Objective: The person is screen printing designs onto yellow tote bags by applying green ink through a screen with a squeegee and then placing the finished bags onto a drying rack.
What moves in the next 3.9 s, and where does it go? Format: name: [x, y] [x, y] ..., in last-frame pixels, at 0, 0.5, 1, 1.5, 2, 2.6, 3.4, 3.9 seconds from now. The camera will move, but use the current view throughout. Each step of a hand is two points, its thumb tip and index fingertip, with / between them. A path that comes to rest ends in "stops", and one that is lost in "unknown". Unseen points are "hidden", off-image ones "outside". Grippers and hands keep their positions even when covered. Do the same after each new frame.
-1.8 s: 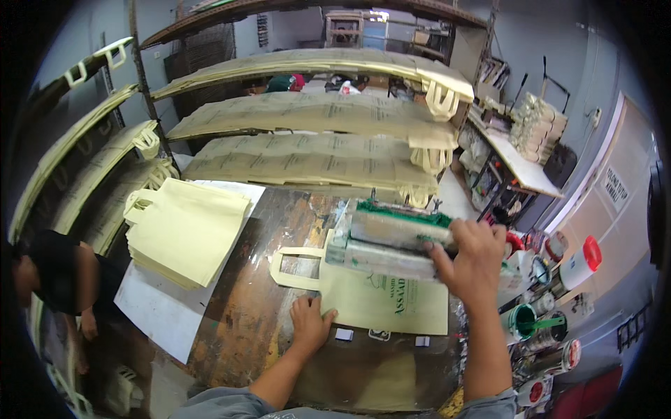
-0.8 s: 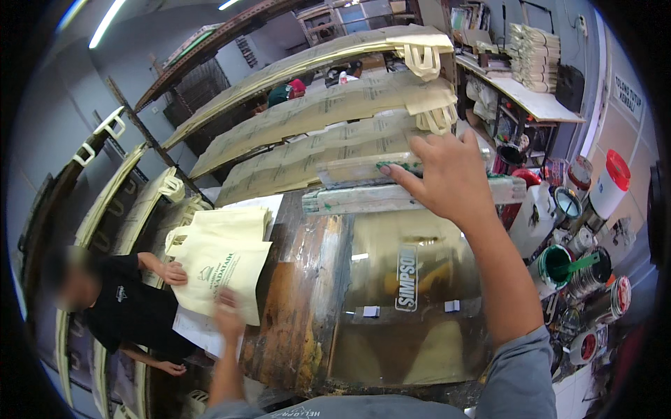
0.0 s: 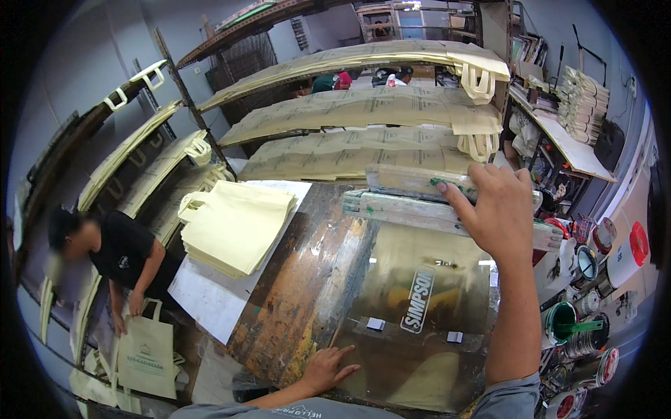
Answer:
left hand: [358, 368]/[351, 348] [360, 368]/[353, 347] [277, 247]/[258, 240] [272, 250]/[254, 245] [275, 256]/[255, 248] [272, 248]/[254, 246] [273, 242]/[257, 238] [261, 231]/[260, 231]

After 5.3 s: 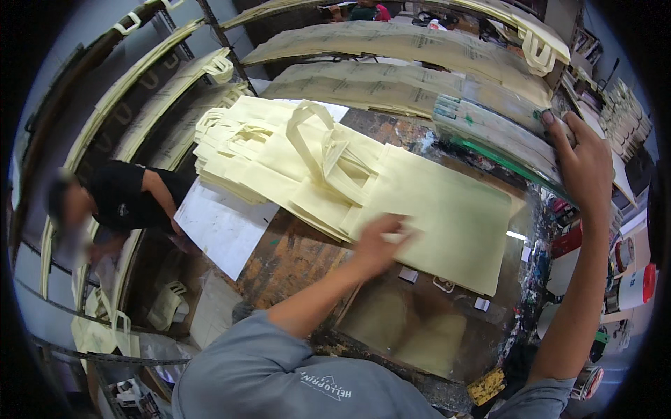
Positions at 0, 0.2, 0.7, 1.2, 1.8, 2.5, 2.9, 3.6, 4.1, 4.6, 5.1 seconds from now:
screen printing frame with green ink: [498, 145] [501, 138] [524, 168] [525, 166] [524, 159] [519, 152] [513, 155] [525, 157] [512, 154] [513, 153] [520, 171]
wooden squeegee: [516, 107] [520, 106] [535, 136] [535, 131] [530, 128] [528, 122] [526, 125] [536, 129] [523, 121] [525, 123] [529, 139]
bunch of yellow tote bags: [304, 168] [304, 168] [303, 153] [257, 137] [243, 155] [284, 176] [281, 178] [249, 47] [238, 79] [251, 169] [268, 157]
left hand: [413, 236]/[405, 220] [279, 203]/[267, 207] [318, 187]/[316, 191] [208, 133]/[208, 127] [186, 124]/[188, 123] [212, 172]/[218, 170] [221, 179]/[222, 179] [136, 54]/[146, 48] [147, 58]/[155, 52] [198, 154]/[196, 163] [441, 286]/[456, 268]
right hand: [548, 115]/[567, 136] [549, 116]/[567, 137] [545, 138]/[564, 154] [542, 132]/[563, 149] [536, 128]/[555, 143] [547, 124]/[565, 140] [548, 132]/[568, 149] [540, 128]/[562, 146] [549, 129]/[570, 146] [536, 123]/[557, 130] [532, 125]/[552, 157]

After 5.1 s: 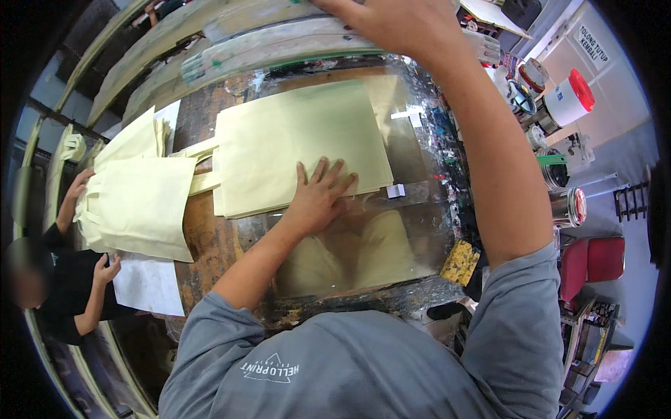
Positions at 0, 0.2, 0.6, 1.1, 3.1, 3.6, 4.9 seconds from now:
screen printing frame with green ink: [325, 44] [338, 41] [318, 27] [304, 29] [346, 32] [316, 46] [329, 123]
wooden squeegee: [315, 8] [315, 11] outside outside [322, 6] hidden [350, 184]
yellow tote bag: [299, 147] [311, 137] [326, 129] [321, 132] [337, 140] [329, 146] [242, 149]
left hand: [348, 199]/[352, 175] [359, 183]/[365, 162] [362, 150]/[349, 119] [332, 159]/[308, 132] [388, 188]/[392, 163] [405, 210]/[396, 173] [315, 233]/[273, 196]
right hand: outside/[363, 10] outside/[368, 8] outside/[371, 3] outside outside outside [382, 193]/[377, 172]

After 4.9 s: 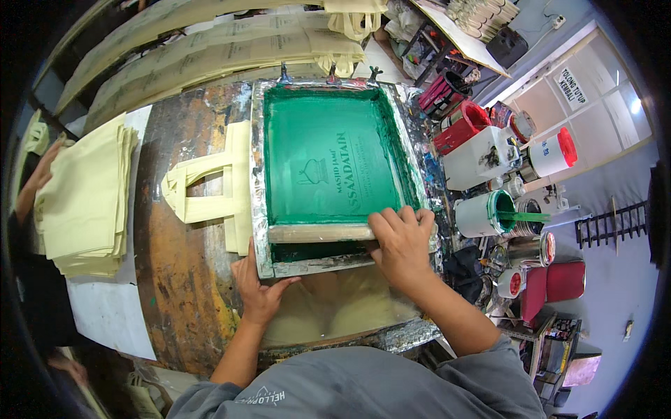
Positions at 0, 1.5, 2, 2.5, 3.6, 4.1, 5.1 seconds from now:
screen printing frame with green ink: [335, 173] [348, 181] [348, 181] [346, 177] [369, 102] [367, 94] [345, 180]
wooden squeegee: [341, 233] [335, 116] [340, 207] [349, 240] [377, 49] [367, 53] [347, 173]
yellow tote bag: [225, 189] [225, 189] [225, 189] [225, 189] [164, 184] outside outside
yellow tote bag: hidden hidden hidden hidden [375, 206] [341, 182] [216, 182]
left hand: [299, 279]/[253, 239] [330, 121]/[295, 109] [334, 224]/[297, 209] [282, 278]/[244, 245] [70, 198]/[66, 197] [373, 266]/[364, 218] [300, 261]/[249, 218]
right hand: [372, 242]/[372, 222] [359, 134]/[367, 112] [369, 222]/[378, 200] [372, 261]/[392, 229] [403, 49]/[440, 58] [403, 28]/[442, 72] [387, 193]/[400, 161]

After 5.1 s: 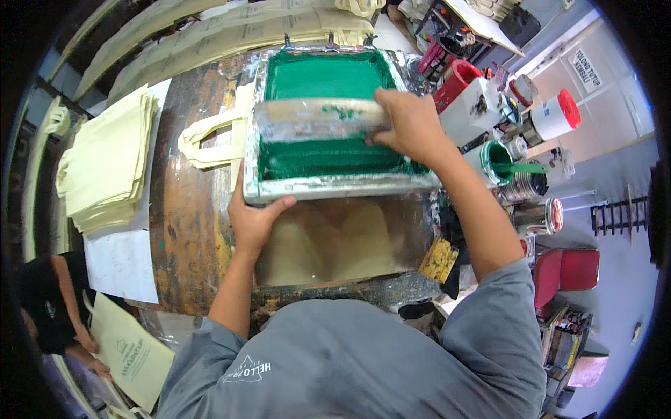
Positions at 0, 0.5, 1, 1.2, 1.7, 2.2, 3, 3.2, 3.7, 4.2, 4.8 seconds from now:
screen printing frame with green ink: [335, 126] [330, 129] [334, 123] [334, 123] [334, 123] [334, 123] [335, 108] [323, 81] [337, 53] [341, 37] [333, 53]
wooden squeegee: [335, 117] [333, 137] [330, 53] [324, 51] [330, 75] [332, 137] [342, 155] [328, 38] [337, 16] [330, 4] [331, 8]
yellow tote bag: [222, 136] [222, 136] [222, 136] [222, 136] [222, 136] [222, 136] [222, 136] [320, 147] [276, 127] [143, 359] [143, 359]
yellow tote bag: hidden hidden hidden hidden hidden hidden hidden hidden [373, 137] [330, 125] [324, 133]
left hand: [293, 198]/[252, 161] [299, 224]/[251, 180] [293, 159]/[251, 111] [325, 58]/[300, 33] [327, 78]/[295, 73] [329, 148]/[297, 137] [269, 192]/[238, 167] [253, 171]/[231, 169] [162, 111]/[160, 118] [348, 181]/[345, 155] [367, 184]/[360, 153]
right hand: [374, 136]/[384, 106] [367, 148]/[370, 130] [362, 65]/[360, 47] [352, 63]/[351, 44] [354, 89]/[356, 68] [365, 151]/[363, 127] [361, 170]/[395, 139] [363, 44]/[402, 30] [358, 13]/[396, 11] outside/[404, 22] outside/[395, 21]

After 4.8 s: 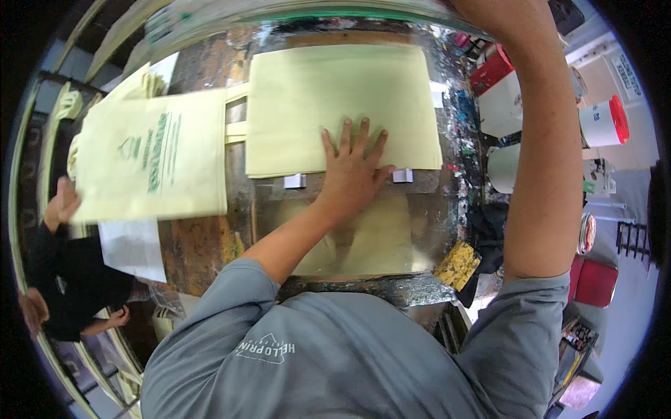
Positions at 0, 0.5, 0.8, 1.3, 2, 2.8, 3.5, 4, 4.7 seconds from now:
screen printing frame with green ink: [335, 13] [337, 3] [347, 93] [351, 100] [349, 97] [349, 97] [349, 97] [343, 71] [337, 7]
wooden squeegee: outside outside [348, 75] [353, 161] [358, 21] [350, 43] [344, 145] [340, 90] outside
yellow tote bag: [341, 110] [335, 110] [228, 111] [228, 111] [228, 111] [228, 111] [228, 111] [228, 111] [322, 92]
left hand: [389, 170]/[383, 133] [377, 177]/[341, 121] [292, 162]/[256, 120] [309, 208]/[262, 159] [309, 110]/[266, 54] [345, 49]/[309, 43] [332, 181]/[297, 130] [280, 152]/[225, 113] [219, 89]/[216, 89]
right hand: outside outside [395, 102]/[412, 63] [401, 170]/[397, 145] [380, 37]/[384, 13] [378, 62]/[381, 38] [387, 162]/[395, 137] [395, 115]/[438, 77] outside

